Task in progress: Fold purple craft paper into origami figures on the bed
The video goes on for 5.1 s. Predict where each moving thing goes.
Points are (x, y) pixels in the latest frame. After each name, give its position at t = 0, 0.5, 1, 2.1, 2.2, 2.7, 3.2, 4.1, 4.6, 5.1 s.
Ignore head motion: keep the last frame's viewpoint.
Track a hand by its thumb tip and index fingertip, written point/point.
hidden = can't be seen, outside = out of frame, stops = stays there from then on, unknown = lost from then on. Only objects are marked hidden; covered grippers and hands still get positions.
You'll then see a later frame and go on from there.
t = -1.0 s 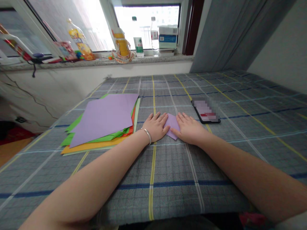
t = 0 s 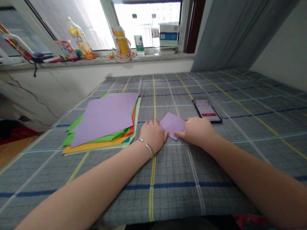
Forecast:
folded purple origami paper: (173, 125) (173, 124) (169, 130) (173, 130) stops
left hand: (169, 133)/(159, 127) (170, 122)/(164, 118) (166, 114)/(162, 118) (164, 128)/(167, 118) (165, 131)/(169, 120) (176, 147)/(173, 123) (169, 147)/(170, 126) (167, 134)/(167, 136) (163, 129)/(161, 133) (159, 130)/(155, 132)
right hand: (173, 133)/(186, 130) (178, 118)/(182, 120) (173, 122)/(176, 125) (182, 126)/(180, 120) (182, 126)/(180, 120) (175, 142)/(171, 132) (179, 145)/(172, 130) (176, 138)/(175, 138) (175, 126)/(180, 132) (174, 122)/(179, 126)

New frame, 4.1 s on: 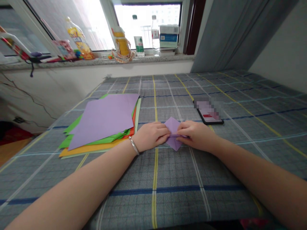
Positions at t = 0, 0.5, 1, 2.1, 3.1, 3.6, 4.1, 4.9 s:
left hand: (169, 136)/(169, 137) (165, 130)/(162, 135) (161, 131)/(157, 134) (169, 125)/(170, 120) (173, 131)/(172, 128) (173, 133)/(173, 132) (174, 131)/(172, 132) (174, 128)/(168, 133)
right hand: (178, 140)/(177, 140) (177, 127)/(182, 133) (176, 123)/(181, 128) (176, 122)/(179, 126) (183, 132)/(185, 134) (192, 133)/(194, 134) (181, 132)/(181, 132) (194, 133)/(196, 136)

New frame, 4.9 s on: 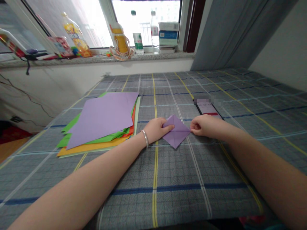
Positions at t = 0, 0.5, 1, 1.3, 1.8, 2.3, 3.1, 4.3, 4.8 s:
left hand: (174, 126)/(167, 132) (174, 125)/(168, 131) (167, 123)/(161, 125) (166, 122)/(164, 121) (166, 122)/(164, 123) (169, 120)/(167, 122) (169, 119)/(167, 121) (170, 126)/(162, 129) (166, 129)/(160, 134)
right hand: (194, 131)/(196, 134) (176, 127)/(180, 130) (176, 122)/(180, 126) (176, 122)/(180, 125) (178, 121)/(178, 122) (176, 120)/(180, 120) (176, 118)/(180, 117) (179, 117)/(184, 116) (179, 118)/(183, 117)

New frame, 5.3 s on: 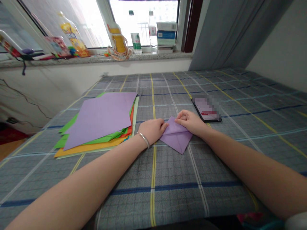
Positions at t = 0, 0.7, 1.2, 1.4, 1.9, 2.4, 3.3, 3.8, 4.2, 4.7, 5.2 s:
folded purple origami paper: (177, 134) (177, 133) (177, 134) (177, 134) (177, 134) (176, 133) (175, 134) (175, 134) (175, 135) (181, 111) (179, 112)
left hand: (168, 124)/(162, 129) (173, 127)/(175, 119) (172, 128)/(175, 119) (174, 129)/(176, 119) (173, 131)/(175, 119) (170, 133)/(173, 120) (160, 134)/(167, 123) (161, 130)/(167, 122) (167, 131)/(171, 124) (181, 137)/(180, 121) (176, 132)/(175, 124)
right hand: (175, 121)/(178, 120) (174, 121)/(175, 120) (175, 123)/(174, 123) (173, 127)/(175, 124) (175, 132)/(175, 123) (182, 134)/(188, 127) (191, 134)/(196, 132) (182, 126)/(191, 129) (180, 127)/(187, 130) (180, 120)/(178, 125) (176, 121)/(180, 130)

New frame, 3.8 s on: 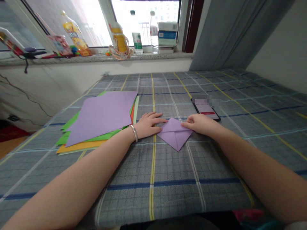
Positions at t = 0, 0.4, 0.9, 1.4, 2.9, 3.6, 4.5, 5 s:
folded purple origami paper: (175, 133) (174, 134) (181, 110) (178, 111) (174, 128) (174, 131) (174, 132) (174, 129)
left hand: (161, 128)/(167, 121) (166, 130)/(171, 123) (180, 136)/(180, 120) (175, 131)/(174, 122) (163, 122)/(161, 122) (166, 128)/(170, 127) (169, 144)/(167, 133) (167, 136)/(170, 134)
right hand: (181, 125)/(190, 128) (180, 126)/(186, 129) (180, 119)/(177, 124) (175, 120)/(179, 128) (182, 120)/(184, 121) (180, 125)/(177, 125) (184, 141)/(180, 132) (184, 139)/(175, 132)

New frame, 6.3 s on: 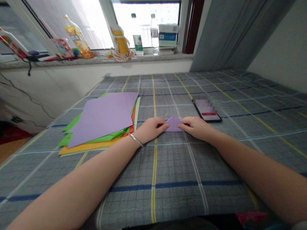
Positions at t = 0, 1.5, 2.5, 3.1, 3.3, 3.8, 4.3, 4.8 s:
left hand: (169, 125)/(164, 131) (159, 129)/(154, 134) (169, 125)/(170, 120) (171, 126)/(173, 118) (173, 127)/(173, 117) stops
right hand: (178, 126)/(183, 131) (177, 123)/(180, 124) (177, 124)/(179, 121) (178, 124)/(178, 121) (177, 125)/(178, 120) (181, 129)/(182, 123) (187, 131)/(188, 128) (192, 131)/(193, 131)

